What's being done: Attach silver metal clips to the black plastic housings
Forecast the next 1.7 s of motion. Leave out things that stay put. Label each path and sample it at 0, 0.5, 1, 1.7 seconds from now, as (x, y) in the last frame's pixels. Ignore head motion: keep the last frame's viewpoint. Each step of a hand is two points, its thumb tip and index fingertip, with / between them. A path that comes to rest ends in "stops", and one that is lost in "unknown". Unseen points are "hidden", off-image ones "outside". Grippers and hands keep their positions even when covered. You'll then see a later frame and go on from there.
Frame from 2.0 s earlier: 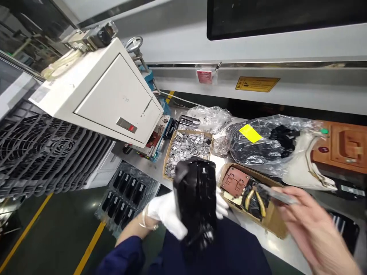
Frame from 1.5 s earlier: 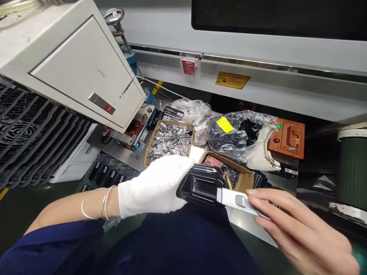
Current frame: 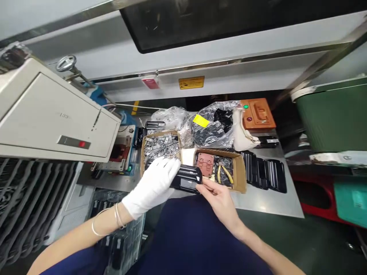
glossy black plastic housing: (185, 178) (180, 174) (186, 165) (171, 167)
silver metal clip: (188, 184) (183, 180) (190, 169) hidden
left hand: (175, 179)/(181, 164) (165, 174)/(175, 160) (176, 166)/(182, 154) (176, 176)/(181, 169)
right hand: (197, 182)/(193, 189) (189, 181)/(188, 186) (193, 166)/(191, 175) (217, 127)/(219, 126)

